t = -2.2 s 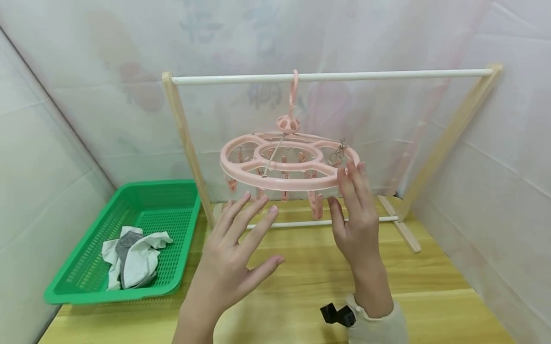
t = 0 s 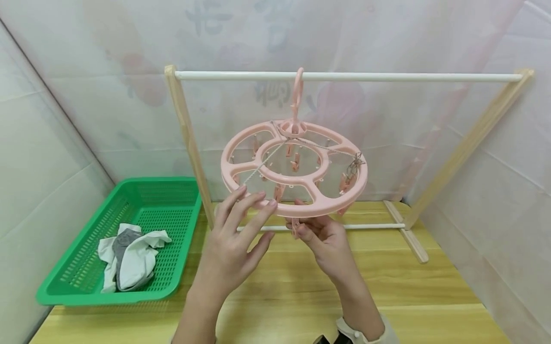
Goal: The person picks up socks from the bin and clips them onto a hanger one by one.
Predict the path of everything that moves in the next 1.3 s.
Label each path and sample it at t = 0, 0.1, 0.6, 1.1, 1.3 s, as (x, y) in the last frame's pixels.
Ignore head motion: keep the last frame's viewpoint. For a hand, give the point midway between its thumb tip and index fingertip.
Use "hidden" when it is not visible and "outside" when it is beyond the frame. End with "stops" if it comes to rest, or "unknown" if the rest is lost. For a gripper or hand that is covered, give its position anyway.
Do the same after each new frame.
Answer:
left hand: (281, 221) (282, 221) (282, 223) (239, 225) (203, 228)
right hand: (303, 219) (302, 223) (299, 231) stops

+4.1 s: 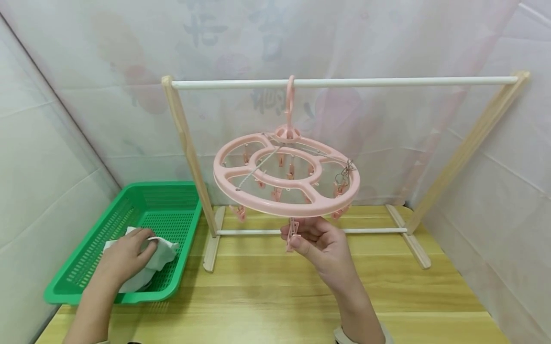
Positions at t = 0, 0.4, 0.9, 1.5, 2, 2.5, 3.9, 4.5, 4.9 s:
white sock: (149, 265) (154, 251) (150, 250) (157, 245) (180, 245) (210, 260) (255, 261) (266, 265) (266, 266)
left hand: (163, 243) (162, 232) (153, 232) (165, 224) (177, 224) (210, 231) (263, 235) (279, 243) (281, 243)
right hand: (299, 233) (298, 234) (299, 233) (300, 232) (301, 232) (301, 231) (304, 230) (313, 224) (313, 225)

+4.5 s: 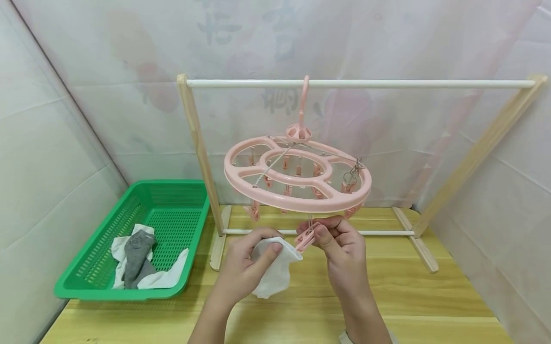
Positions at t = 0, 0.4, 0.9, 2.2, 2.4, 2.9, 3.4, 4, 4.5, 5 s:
white sock: (275, 267) (276, 266) (277, 267) (278, 269) (280, 270) (281, 272) (286, 273) (292, 270) (286, 266) (268, 253)
left hand: (289, 245) (291, 245) (299, 247) (292, 243) (292, 245) (293, 249) (283, 244) (300, 221) (289, 219) (274, 216)
right hand: (324, 227) (324, 228) (321, 231) (313, 232) (311, 232) (309, 228) (302, 234) (297, 238) (292, 243) (304, 246)

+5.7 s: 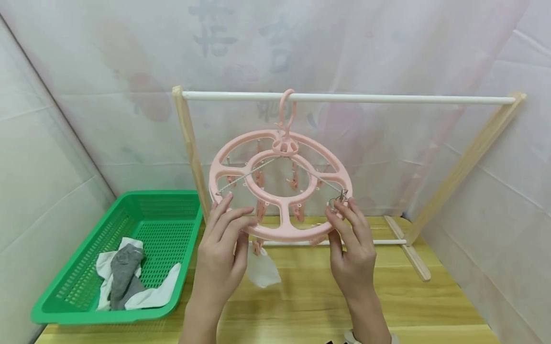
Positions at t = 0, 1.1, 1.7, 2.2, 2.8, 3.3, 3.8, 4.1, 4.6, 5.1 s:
white sock: (158, 294) (158, 294) (158, 294) (158, 294) (158, 294) (158, 294) (158, 294) (158, 294) (167, 285) (172, 282)
left hand: (255, 227) (289, 236) (284, 233) (285, 234) (285, 234) (238, 237) (188, 241) (189, 261) (188, 271) (182, 277)
right hand: (338, 220) (319, 234) (328, 246) (298, 246) (294, 256) stops

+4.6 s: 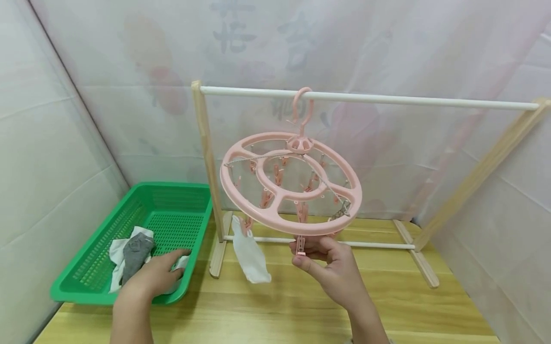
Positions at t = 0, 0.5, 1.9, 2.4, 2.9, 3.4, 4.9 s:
white sock: (176, 271) (181, 269) hidden hidden (270, 269) (282, 266) (288, 272)
left hand: (195, 262) (189, 268) (207, 231) (236, 237) (247, 248) (260, 255) (286, 266)
right hand: (303, 254) (303, 254) (303, 253) (304, 252) (307, 250) (313, 247) (315, 247)

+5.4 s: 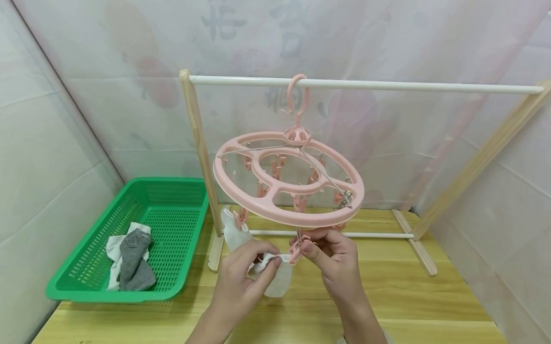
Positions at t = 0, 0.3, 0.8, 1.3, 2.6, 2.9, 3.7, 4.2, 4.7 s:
white sock: (276, 273) (277, 273) (281, 273) (284, 273) (296, 280) (297, 276) (285, 262) stops
left hand: (286, 259) (287, 259) (291, 260) (295, 261) (301, 232) (303, 222) (293, 220) (277, 219) (286, 228)
right hand: (310, 242) (308, 243) (304, 245) (305, 247) (297, 246) (297, 246) (316, 243) (351, 212) (342, 215)

